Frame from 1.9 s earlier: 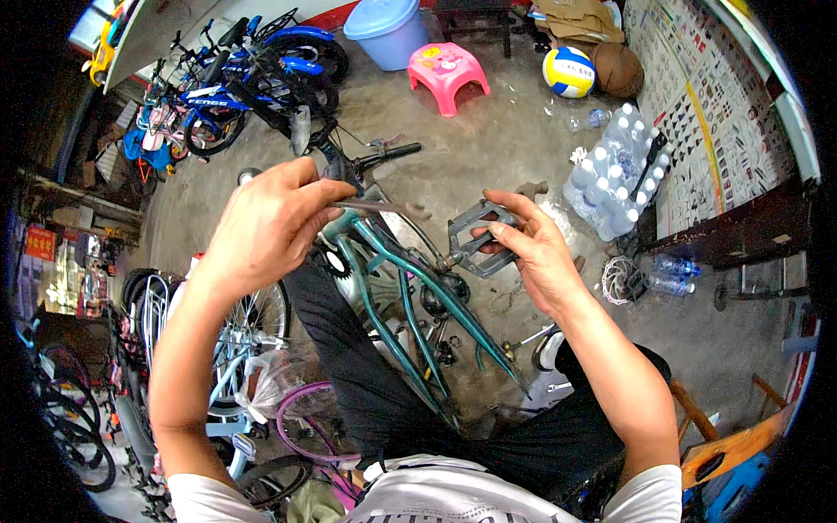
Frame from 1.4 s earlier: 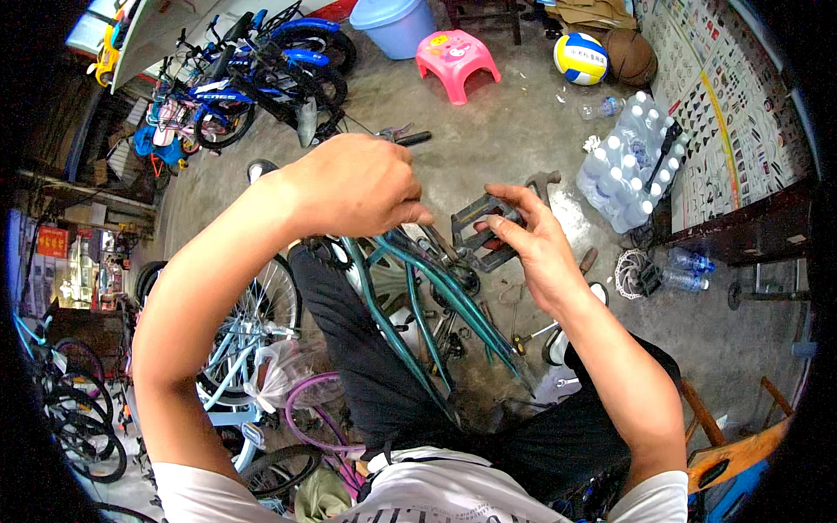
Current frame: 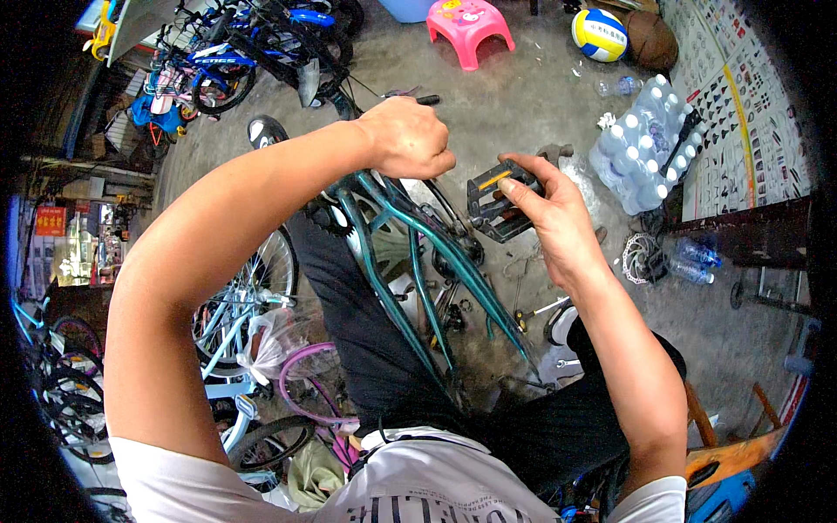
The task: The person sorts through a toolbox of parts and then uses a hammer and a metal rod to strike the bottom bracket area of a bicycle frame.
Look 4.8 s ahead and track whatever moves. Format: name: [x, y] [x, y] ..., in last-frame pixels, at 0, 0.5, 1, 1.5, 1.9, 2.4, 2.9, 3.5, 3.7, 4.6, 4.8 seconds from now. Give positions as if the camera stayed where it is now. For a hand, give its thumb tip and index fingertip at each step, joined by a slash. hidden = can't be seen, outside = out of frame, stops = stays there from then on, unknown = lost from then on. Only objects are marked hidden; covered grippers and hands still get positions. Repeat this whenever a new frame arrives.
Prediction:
teal bicycle frame: [373, 196] [373, 196] [373, 196] [373, 196] [373, 196] [385, 214] [391, 201] [389, 203] [368, 201] [374, 199] [382, 206]
black pedal on crank arm: [502, 200] [503, 201] [505, 197] [499, 177] [497, 164] [404, 40] [384, 10] [394, 3] [355, 10] [371, 8] [377, 7]
flat metal wrench: [441, 200] [440, 200] [433, 190] [491, 201] [556, 215] [496, 133] [405, 66] [388, 62] [380, 65] [395, 64] [387, 60]
left hand: [442, 156]/[410, 154] [440, 154]/[411, 155] [453, 145]/[408, 140] [397, 92]/[394, 130] [416, 208]/[408, 167] [394, 100]/[378, 96] [382, 77]/[373, 80] [379, 72]/[391, 65] [351, 43]/[397, 53] [367, 38]/[384, 78] [374, 37]/[386, 76]
right hand: [503, 182]/[500, 163] [504, 185]/[500, 163] [516, 174]/[519, 146] [533, 212]/[511, 158] [567, 159]/[540, 176] [496, 159]/[488, 143] [410, 94]/[420, 97] [388, 95]/[388, 75] [349, 108]/[369, 78] [372, 104]/[382, 88] [373, 99]/[386, 86]

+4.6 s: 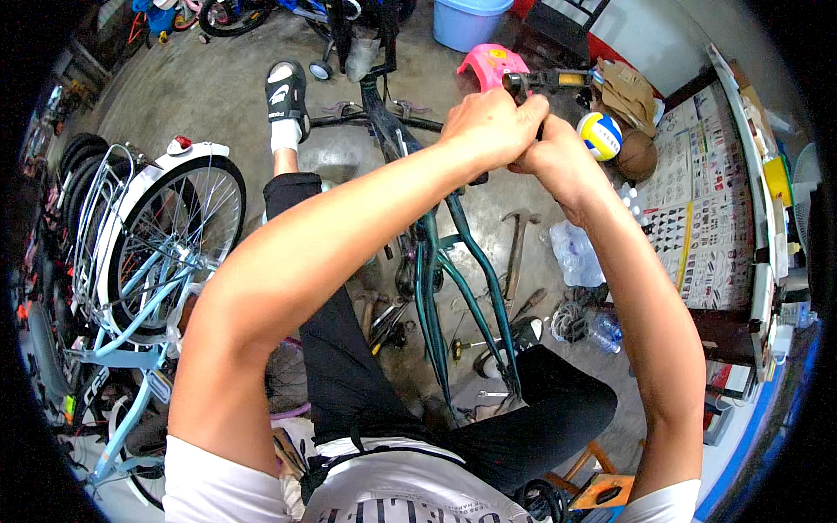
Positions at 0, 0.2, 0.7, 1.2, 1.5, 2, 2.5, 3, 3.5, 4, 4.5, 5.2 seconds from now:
teal bicycle frame: [432, 216] [433, 225] [430, 211] [436, 205] [437, 198] [436, 205] [437, 215] [443, 203] [443, 203] [443, 203] [441, 196] [453, 225]
black pedal on crank arm: [560, 81] [562, 83] [566, 87] [549, 240] stops
flat metal wrench: [538, 128] [540, 125] [548, 115] [560, 190] [550, 233] [546, 308] [469, 374] hidden hidden hidden hidden hidden
long T-handle socket wrench: hidden hidden hidden hidden hidden hidden hidden hidden hidden hidden [428, 372] [359, 399]
left hand: [541, 99]/[501, 122] [542, 100]/[500, 119] [536, 99]/[484, 95] [365, 187]/[368, 183] [389, 191]/[372, 165] [389, 192]/[379, 168] [389, 166]/[393, 199] [356, 179]/[385, 212] [392, 319]/[389, 321] [408, 322]/[401, 318] [414, 324]/[413, 327] [295, 318]/[329, 313]
right hand: [507, 148]/[504, 132] [505, 142]/[503, 132] [543, 126]/[530, 132] [545, 206]/[533, 206] [538, 230]/[517, 239] [539, 307]/[535, 309] [460, 365]/[463, 368] [494, 353]/[493, 350] [604, 312]/[603, 303] [571, 300]/[574, 279] [509, 320]/[499, 323] [508, 408]/[514, 326]

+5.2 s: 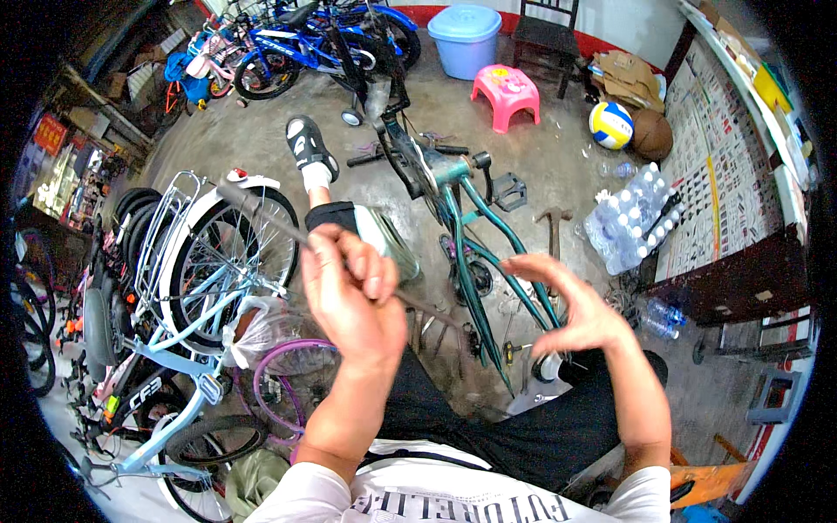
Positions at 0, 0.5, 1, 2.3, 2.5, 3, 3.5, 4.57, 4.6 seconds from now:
long T-handle socket wrench: [343, 261] [558, 181] [553, 188] [532, 162] [529, 164] [526, 159] [529, 165] [565, 158] [574, 159]
left hand: [313, 236]/[338, 230] [426, 207]/[382, 171] [362, 127]/[384, 152] [345, 110]/[371, 130] [346, 111]/[370, 135] [355, 108]/[361, 108] [359, 111]/[373, 115] [364, 117]/[369, 120] [367, 116]/[371, 121]
right hand: [528, 351]/[516, 261] [659, 210]/[625, 223] [628, 167]/[616, 194] [585, 91]/[589, 118] [588, 94]/[594, 114] [576, 96]/[582, 118] [576, 97]/[590, 114] [596, 107]/[598, 122] [604, 103]/[605, 118]

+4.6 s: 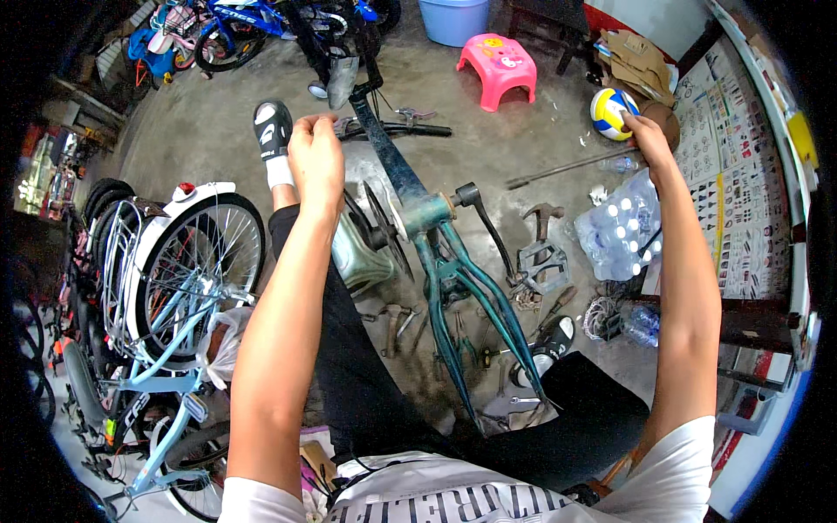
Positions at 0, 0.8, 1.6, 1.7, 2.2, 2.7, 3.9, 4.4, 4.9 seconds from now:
teal bicycle frame: [426, 222] [426, 221] [421, 210] [419, 213] [404, 223] [408, 229] [404, 230] [392, 225] [415, 220]
long T-handle socket wrench: [575, 165] [607, 289] [615, 287] [613, 289] [610, 286] [594, 246] [637, 281] [508, 313] hidden
left hand: [322, 120]/[329, 122] [330, 203]/[324, 190] [455, 350]/[455, 347] [453, 347]/[455, 347] [426, 352]/[424, 349] [389, 275]/[355, 255] [420, 304]/[415, 308] [415, 306]/[412, 311] [433, 305]/[427, 308]
right hand: [623, 111]/[619, 125] [652, 266]/[649, 288] [644, 270]/[649, 279] [642, 270]/[648, 278] [640, 268]/[648, 281] [706, 282]/[686, 282] [651, 261]/[633, 276] [543, 334]/[529, 336] [551, 198]/[557, 204]

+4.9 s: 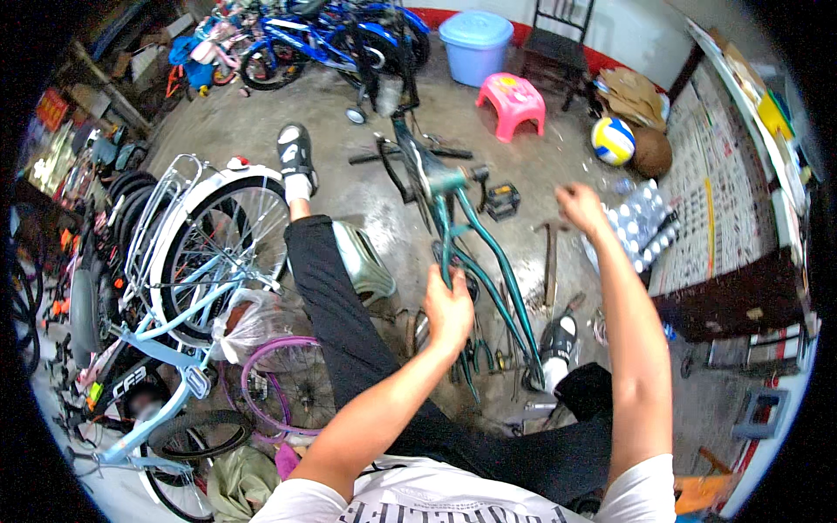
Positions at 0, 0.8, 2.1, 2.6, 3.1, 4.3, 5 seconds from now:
teal bicycle frame: [445, 196] [448, 205] [480, 222] [510, 163] [467, 171] [465, 149] [461, 132]
left hand: [459, 272]/[452, 276] [470, 293]/[462, 293] [460, 317]/[452, 315] [441, 258]/[433, 249] [353, 199]/[339, 205] [382, 156]/[378, 125] [372, 122]/[372, 103]
right hand: [555, 190]/[561, 199] [407, 169]/[415, 174] [450, 162]/[456, 169] [504, 81]/[504, 90] [501, 139]/[512, 154] [497, 158]/[490, 170] [540, 297]/[555, 288]

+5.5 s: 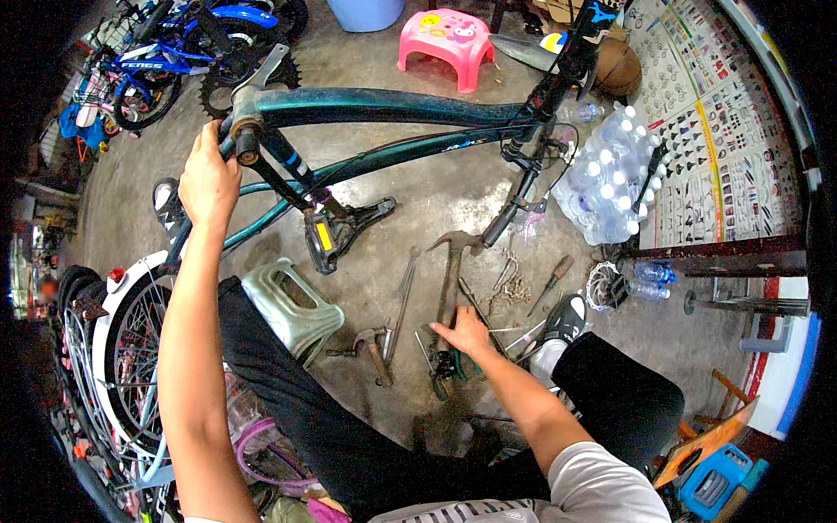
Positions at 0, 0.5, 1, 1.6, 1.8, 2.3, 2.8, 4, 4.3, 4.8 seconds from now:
teal bicycle frame: [360, 110] [365, 117] [378, 171] [390, 139] [390, 138] [368, 140] [358, 149] [372, 160] stops
left hand: [227, 151]/[216, 123] [225, 161]/[217, 127] [235, 198]/[229, 148] [260, 173]/[250, 145] [251, 180]/[243, 148] [264, 179]/[244, 139] [409, 343]/[396, 337] [430, 343]/[423, 332] [401, 321]/[398, 304] [377, 331]/[370, 310]
right hand: [441, 323]/[463, 308] [497, 261]/[499, 252] [552, 295]/[550, 289] [544, 305]/[542, 281] [523, 345]/[512, 306] [420, 248]/[424, 207] [401, 259]/[408, 205] [605, 226]/[601, 237] [505, 342]/[507, 339] [507, 341]/[513, 334]

